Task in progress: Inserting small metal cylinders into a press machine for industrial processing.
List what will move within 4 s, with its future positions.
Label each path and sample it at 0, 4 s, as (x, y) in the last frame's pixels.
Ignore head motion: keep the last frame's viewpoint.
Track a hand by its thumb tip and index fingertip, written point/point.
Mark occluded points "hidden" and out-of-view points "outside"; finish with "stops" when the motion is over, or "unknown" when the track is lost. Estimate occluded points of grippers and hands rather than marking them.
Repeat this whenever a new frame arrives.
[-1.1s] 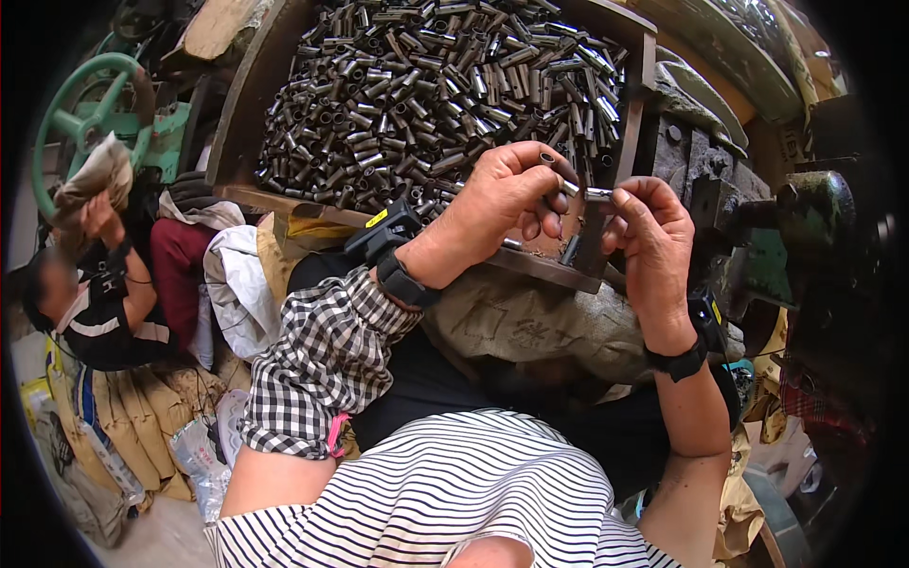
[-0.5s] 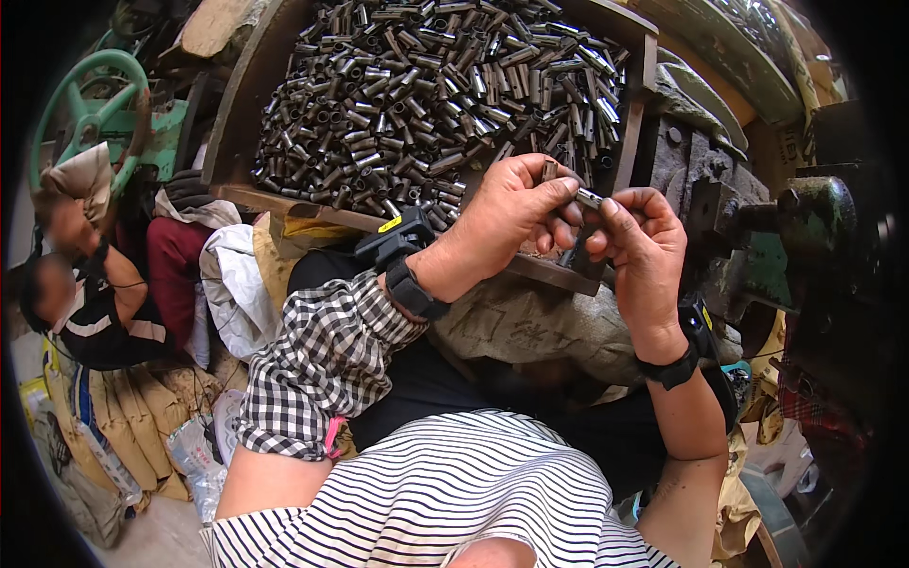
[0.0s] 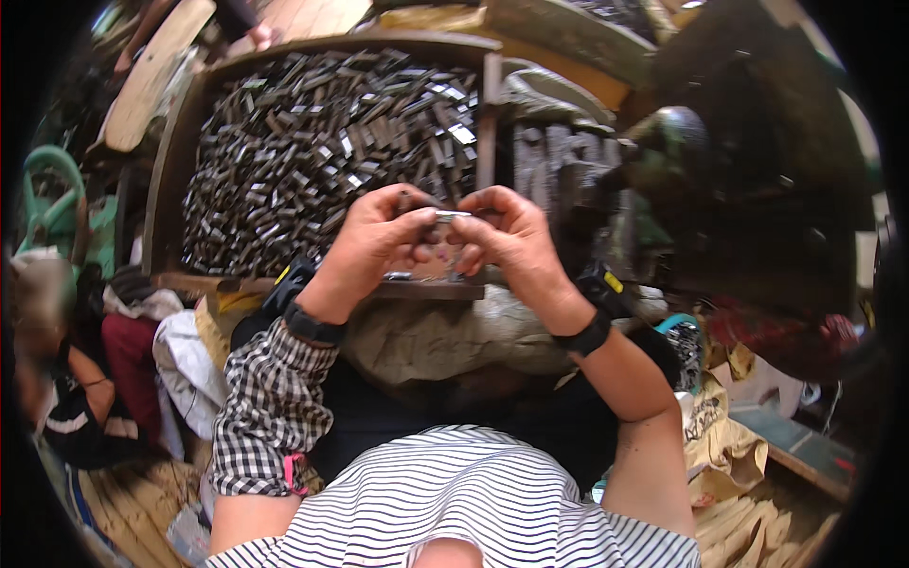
left hand: (428, 211)/(431, 210) (415, 219)/(408, 197)

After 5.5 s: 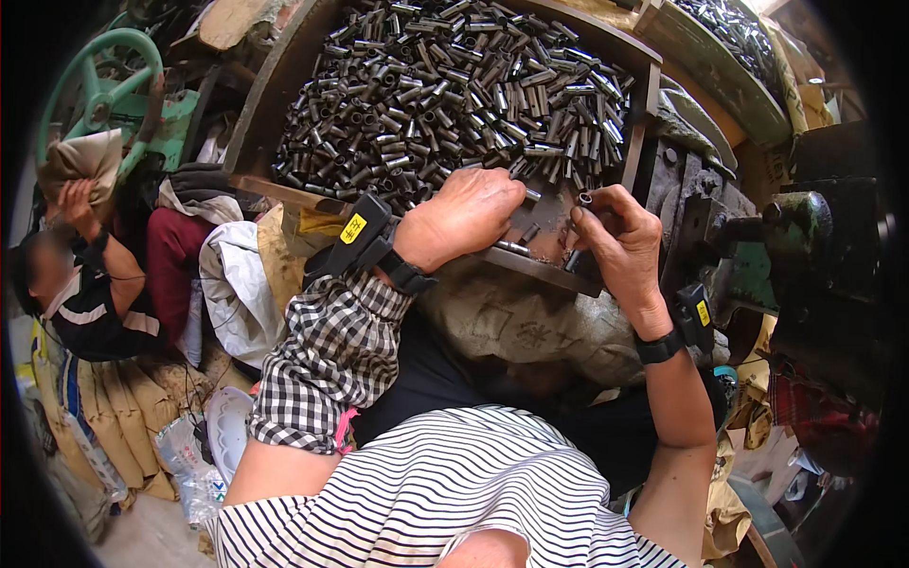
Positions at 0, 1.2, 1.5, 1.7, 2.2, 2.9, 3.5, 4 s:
shiny metal cylinder: (585, 202) (597, 211) (595, 228) (591, 243) hidden hidden hidden hidden
handful of dark metal sleeves: hidden hidden hidden hidden (507, 191) (532, 190) (554, 189) (564, 186)
shiny metal cylinder: hidden hidden hidden hidden hidden (561, 231) (579, 222) (601, 215)
left hand: (507, 219)/(510, 201) (578, 196)/(588, 198) (592, 227)/(601, 200) (594, 248)/(609, 216) (512, 204)/(514, 195) (499, 230)/(486, 208) (574, 207)/(566, 208) (575, 201)/(574, 191)
right hand: (577, 215)/(586, 209) (626, 212)/(617, 220) (621, 219)/(615, 229) (616, 232)/(611, 239) (590, 239)/(584, 230) (581, 239)/(583, 229) (585, 235)/(590, 230) (619, 221)/(611, 211)

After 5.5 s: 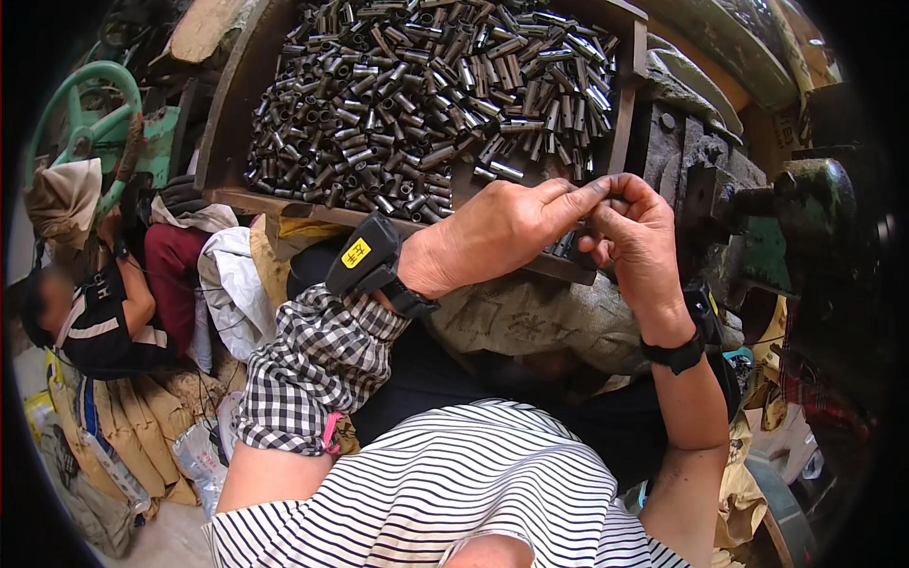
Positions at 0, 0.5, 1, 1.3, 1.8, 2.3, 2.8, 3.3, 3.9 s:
handful of dark metal sleeves: hidden (492, 123) (553, 225) (551, 222) (549, 216) (554, 165) (549, 165) (547, 171) (553, 188)
shiny metal cylinder: hidden hidden (601, 201) (596, 215) (590, 217) (601, 207) (601, 208) (604, 206) (605, 222)
left hand: (556, 224)/(593, 187) (512, 137)/(515, 124) (557, 241)/(545, 217) (541, 230)/(516, 202) (546, 231)/(535, 209) (574, 185)/(577, 179) (570, 178)/(577, 176) (586, 185)/(579, 186) (596, 223)/(582, 212)
right hand: (593, 198)/(596, 192) (580, 232)/(575, 223) (612, 208)/(622, 184) (609, 224)/(618, 210) (604, 224)/(614, 213) (619, 209)/(619, 202) (619, 214)/(623, 203) (620, 211)/(628, 201) (615, 232)/(620, 206)

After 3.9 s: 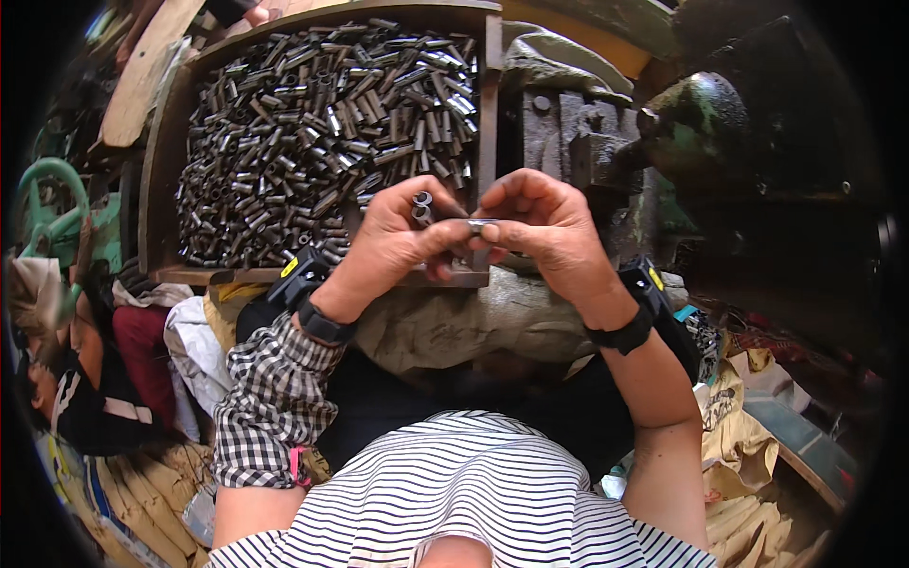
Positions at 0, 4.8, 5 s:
shiny metal cylinder: (480, 224) (576, 166) hidden
left hand: (468, 229)/(458, 221) (583, 169)/(582, 161) (580, 167)/(576, 163)
right hand: (490, 231)/(491, 206) (848, 372)/(863, 335) (810, 359)/(823, 338)

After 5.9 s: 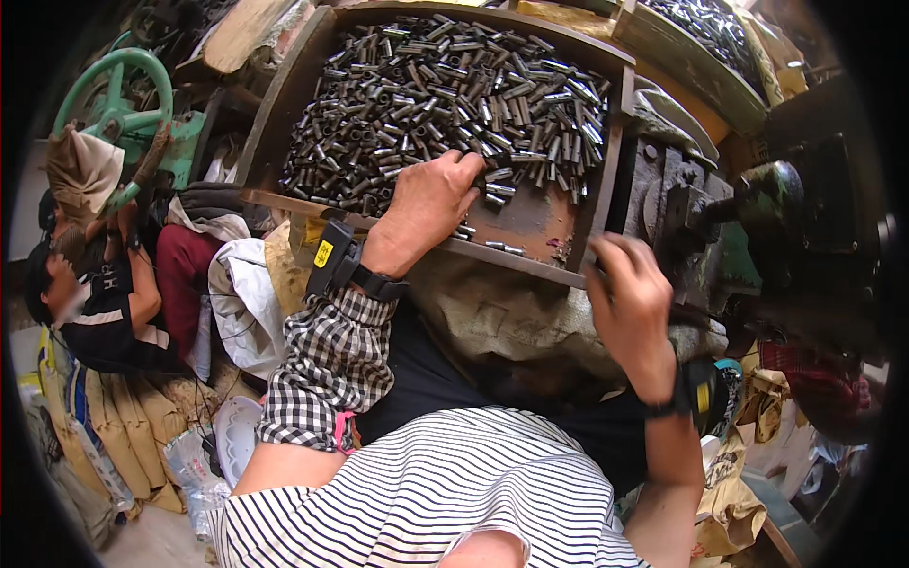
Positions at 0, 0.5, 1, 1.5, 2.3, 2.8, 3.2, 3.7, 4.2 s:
shiny metal cylinder: hidden hidden (543, 198) (566, 217) (613, 195) (596, 214) (585, 227) stops
left hand: (473, 191)/(475, 169) (467, 190)/(466, 180) (506, 203)/(498, 192) (565, 227)/(563, 221) (540, 216)/(545, 195) (540, 228)/(536, 214) (560, 204)/(567, 204) (563, 209)/(568, 209) (568, 214)/(570, 216)
right hand: (598, 266)/(599, 244) (516, 194)/(509, 181) (554, 205)/(557, 196) (572, 231)/(571, 221) (610, 208)/(604, 207) (595, 225)/(597, 224) (600, 231)/(592, 231) (601, 225)/(590, 227) (605, 225)/(597, 225)

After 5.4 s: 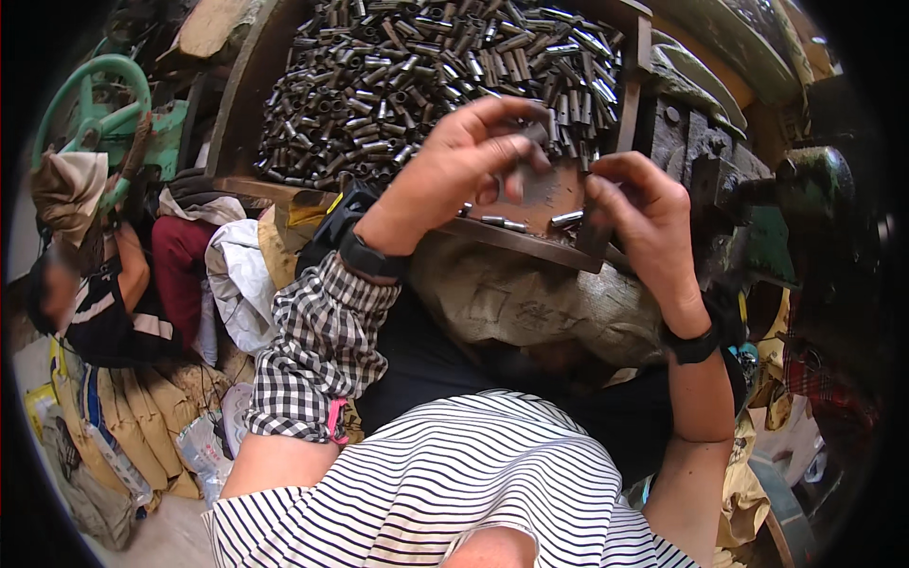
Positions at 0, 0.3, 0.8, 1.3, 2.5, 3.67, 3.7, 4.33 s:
handful of dark metal sleeves: (528, 135) (468, 133) hidden hidden (541, 153) (561, 201) (564, 199) (519, 154)
shiny metal cylinder: (567, 219) (567, 218) (567, 218) (577, 198) (586, 188) (584, 223) (581, 219) (562, 179)
left hand: (525, 141)/(541, 114) (493, 156)/(496, 126) (477, 150)/(473, 144) (496, 159)/(486, 151) (562, 172)/(568, 170) (580, 228)/(598, 190) (581, 229)/(600, 189) (545, 172)/(553, 167)
right hand: (597, 182)/(597, 182) (581, 213)/(575, 208) (575, 228)/(585, 212) (583, 215)/(594, 197) (615, 185)/(601, 188) (608, 203)/(598, 207) (607, 202)/(597, 207) (646, 244)/(667, 216)

